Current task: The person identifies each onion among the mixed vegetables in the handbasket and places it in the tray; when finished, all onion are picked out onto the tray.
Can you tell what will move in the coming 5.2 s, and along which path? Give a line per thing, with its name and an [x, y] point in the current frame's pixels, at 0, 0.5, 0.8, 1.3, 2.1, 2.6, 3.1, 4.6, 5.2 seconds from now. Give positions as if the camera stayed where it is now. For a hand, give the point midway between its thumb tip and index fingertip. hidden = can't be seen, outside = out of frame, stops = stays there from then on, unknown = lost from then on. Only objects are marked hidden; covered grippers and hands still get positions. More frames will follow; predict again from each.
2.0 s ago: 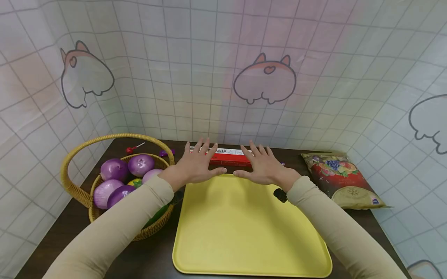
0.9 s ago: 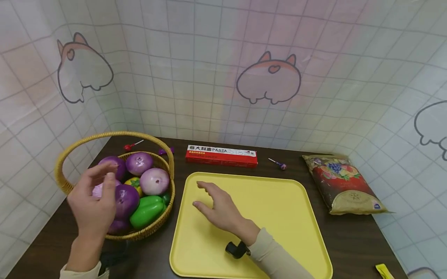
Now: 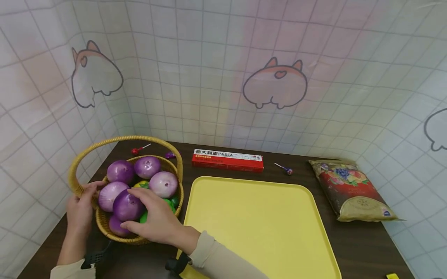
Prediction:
purple and white onion: [128, 205] [129, 206] [130, 207] [161, 196] [214, 193] [208, 197] [205, 196] [200, 193] [200, 193]
right hand: [130, 204] [130, 201] [131, 203] [161, 194] [213, 191] [208, 195] [207, 195] [199, 188] [158, 183]

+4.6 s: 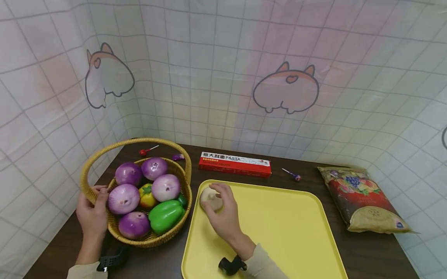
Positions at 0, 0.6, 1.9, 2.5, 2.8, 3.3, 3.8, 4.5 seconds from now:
purple onion: [166, 188] [166, 188] [156, 189] [193, 200] [222, 196] [243, 195] [244, 199] [241, 201]
right hand: [206, 192] [166, 186] [156, 183] [190, 196] [218, 193] [239, 191] [241, 194] [240, 197]

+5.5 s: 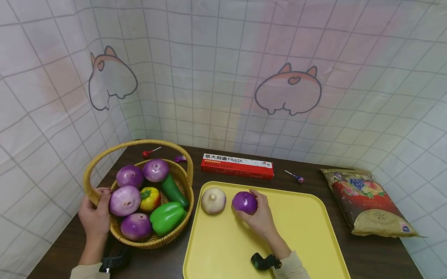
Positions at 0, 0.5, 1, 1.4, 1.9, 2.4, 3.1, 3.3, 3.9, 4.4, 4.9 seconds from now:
purple onion: [125, 200] [125, 200] [125, 200] [125, 200] [125, 200] [125, 200] [122, 204] [122, 203] [121, 204] [136, 201] [184, 202]
right hand: [242, 198] [242, 199] [245, 192] [211, 194] [158, 195] [135, 193] [121, 198] [124, 196] [121, 199] [137, 198] [185, 199]

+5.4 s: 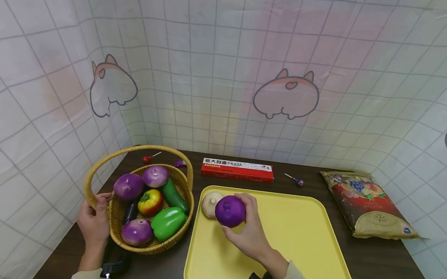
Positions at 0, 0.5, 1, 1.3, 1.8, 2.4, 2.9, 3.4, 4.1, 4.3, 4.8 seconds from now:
purple onion: [230, 211] [262, 204] [280, 206] [278, 208] [273, 210] [271, 209] stops
right hand: [227, 208] [259, 202] [277, 202] [276, 204] [271, 207] [271, 206] [275, 203] [258, 197] [180, 196] [165, 187] [155, 174]

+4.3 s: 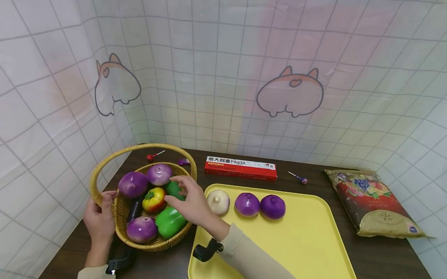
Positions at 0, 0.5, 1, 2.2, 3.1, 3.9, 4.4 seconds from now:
purple and white onion: [159, 174] [158, 175] [157, 174] [149, 183] [175, 208] [227, 220] [233, 228]
right hand: [169, 185] [159, 172] [158, 168] [151, 178] [171, 203] [223, 217] [229, 223]

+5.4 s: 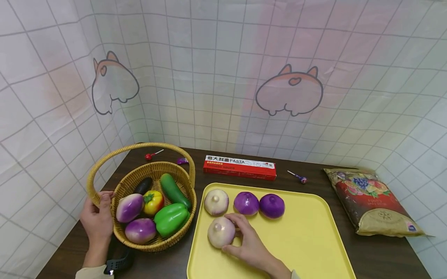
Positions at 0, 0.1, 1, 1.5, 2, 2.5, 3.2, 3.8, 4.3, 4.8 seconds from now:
purple and white onion: [130, 208] [130, 208] [130, 208] [130, 208] [130, 208] [130, 208] [127, 208] [133, 206] [162, 209] [203, 213]
right hand: [222, 229] [223, 228] [222, 227] [231, 215] [196, 205] [147, 200] [127, 202] [133, 201] [161, 205] [203, 210]

